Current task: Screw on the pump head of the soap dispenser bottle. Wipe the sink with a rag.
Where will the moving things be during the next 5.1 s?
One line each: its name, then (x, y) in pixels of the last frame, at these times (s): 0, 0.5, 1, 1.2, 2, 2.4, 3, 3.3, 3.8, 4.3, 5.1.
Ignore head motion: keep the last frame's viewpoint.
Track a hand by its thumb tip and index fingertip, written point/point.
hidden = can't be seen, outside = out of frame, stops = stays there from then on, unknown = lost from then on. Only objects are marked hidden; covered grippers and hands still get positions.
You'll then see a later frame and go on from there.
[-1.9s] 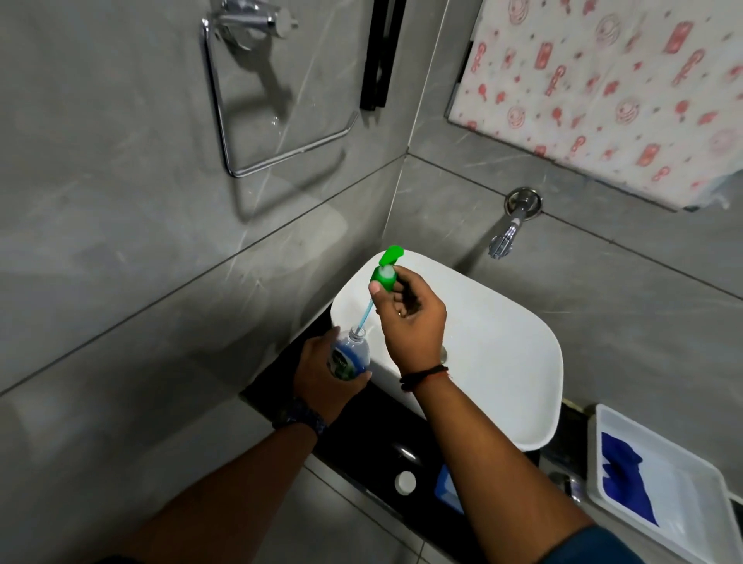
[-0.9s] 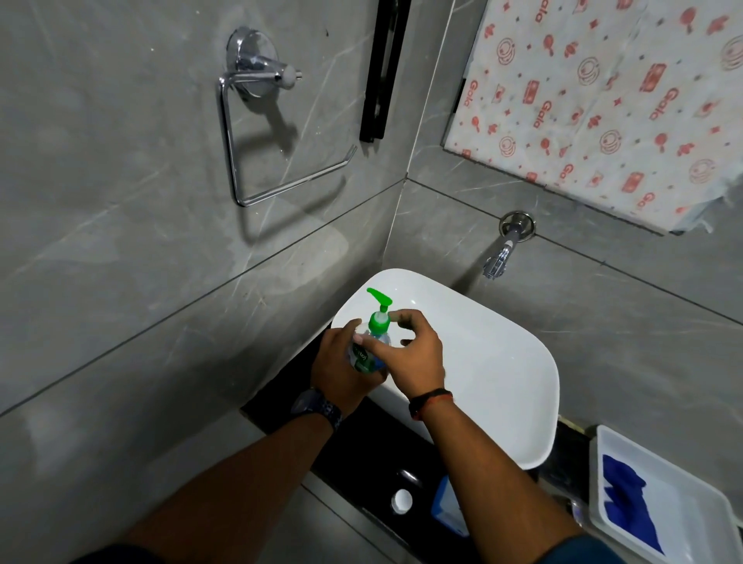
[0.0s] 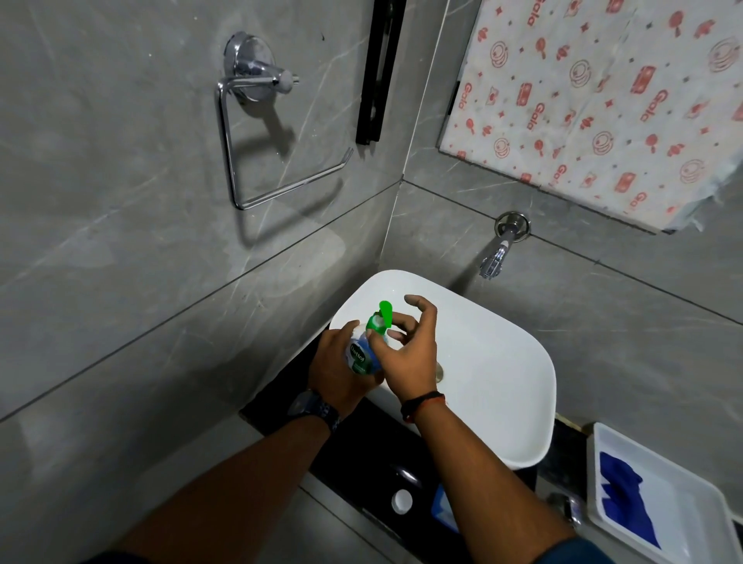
green pump head: (381, 317) (377, 315) (381, 314) (379, 313) (329, 325) (301, 357) (298, 369) stops
clear soap dispenser bottle: (363, 354) (365, 353) (364, 353) (363, 354) (325, 356) (298, 383) (294, 394) stops
white screw cap: (402, 501) (402, 501) (402, 501) (402, 501) (402, 501) (402, 501) (402, 501) (402, 501) (402, 501) (406, 508) (457, 481)
refill bottle of blue liquid: (445, 508) (445, 508) (445, 508) (445, 508) (445, 508) (445, 508) (445, 508) (445, 508) (445, 508) (479, 494) (484, 507)
left hand: (385, 372)/(359, 324) (382, 372)/(358, 323) (380, 369)/(361, 327) (381, 371)/(359, 332) (348, 371)/(318, 334) (320, 399)/(296, 364) (321, 408)/(287, 367) (320, 376)/(281, 338) (431, 482)/(419, 445) (404, 511)/(404, 500) (506, 490)/(510, 468)
right hand: (362, 330)/(403, 302) (361, 333)/(395, 297) (359, 328)/(389, 308) (354, 319)/(382, 302) (357, 326)/(360, 315) (324, 427)/(333, 402) (319, 433)/(336, 399) (342, 398)/(356, 371) (509, 446)/(525, 433) (459, 522)/(484, 476) (467, 525)/(491, 471)

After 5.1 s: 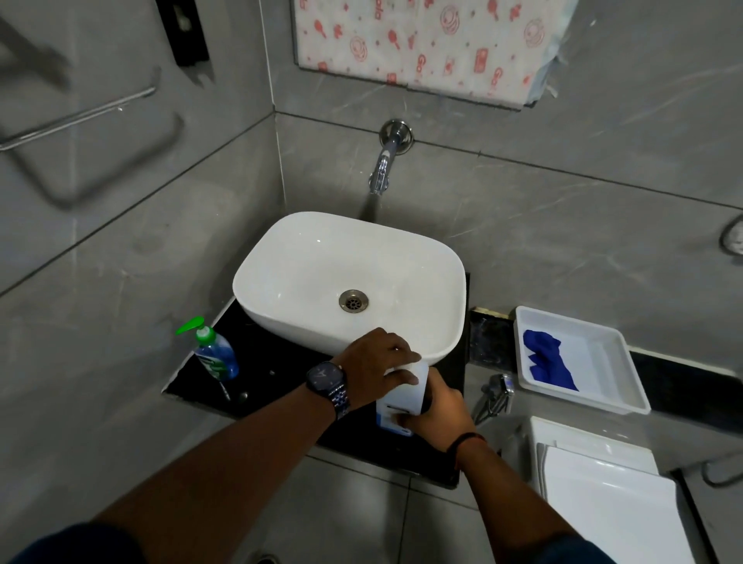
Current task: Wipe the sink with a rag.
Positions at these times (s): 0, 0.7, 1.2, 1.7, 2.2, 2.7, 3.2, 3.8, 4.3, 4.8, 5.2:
white screw cap: (380, 387) (414, 346) (414, 338) (441, 317) (587, 281) (644, 307) (633, 320) stops
refill bottle of blue liquid: (402, 399) (407, 377) (407, 374) (430, 355) (554, 316) (622, 330) (611, 338) stops
blue rag: (547, 359) (547, 359) (547, 359) (547, 359) (547, 359) (547, 359) (547, 359) (540, 354) (564, 334) (436, 428) (416, 419)
left hand: (412, 377)/(413, 357) (390, 342)/(392, 325) (425, 360)/(421, 324) (430, 369)/(427, 290) (549, 335)/(545, 291) (590, 343)/(569, 306) (549, 355)/(530, 313) (538, 345)/(528, 314) (542, 337)/(536, 306) (418, 429)/(425, 384) (327, 437)/(318, 377)
right hand: (393, 419)/(411, 369) (394, 400)/(414, 347) (392, 395)/(413, 343) (425, 382)/(437, 329) (515, 351)/(561, 322) (600, 345)/(633, 340) (587, 349)/(617, 347) (534, 360)/(543, 341) (561, 342)/(575, 323) (442, 433)/(453, 400) (402, 421)/(418, 398)

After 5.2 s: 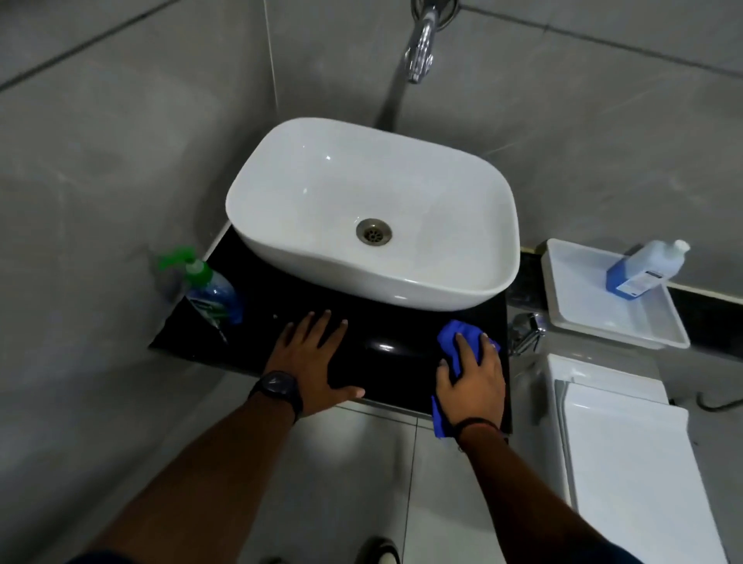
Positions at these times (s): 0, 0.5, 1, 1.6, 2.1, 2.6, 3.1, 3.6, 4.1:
blue rag: (460, 363) (348, 345) (460, 361) (360, 348) (445, 346) (417, 374) (609, 349) (596, 273) (572, 289)
left hand: (362, 389)/(343, 320) (335, 393)/(300, 318) (351, 386)/(322, 315) (347, 388)/(312, 317) (353, 388)/(313, 312) (361, 388)/(331, 322) (573, 379)/(573, 327) (589, 299)/(576, 251) (580, 310)/(566, 264)
right hand: (443, 366)/(459, 339) (329, 345)/(332, 320) (449, 357)/(456, 337) (350, 354)/(347, 328) (426, 339)/(441, 322) (411, 375)/(412, 353) (609, 336)/(618, 322) (595, 268)/(598, 255) (563, 291)/(569, 277)

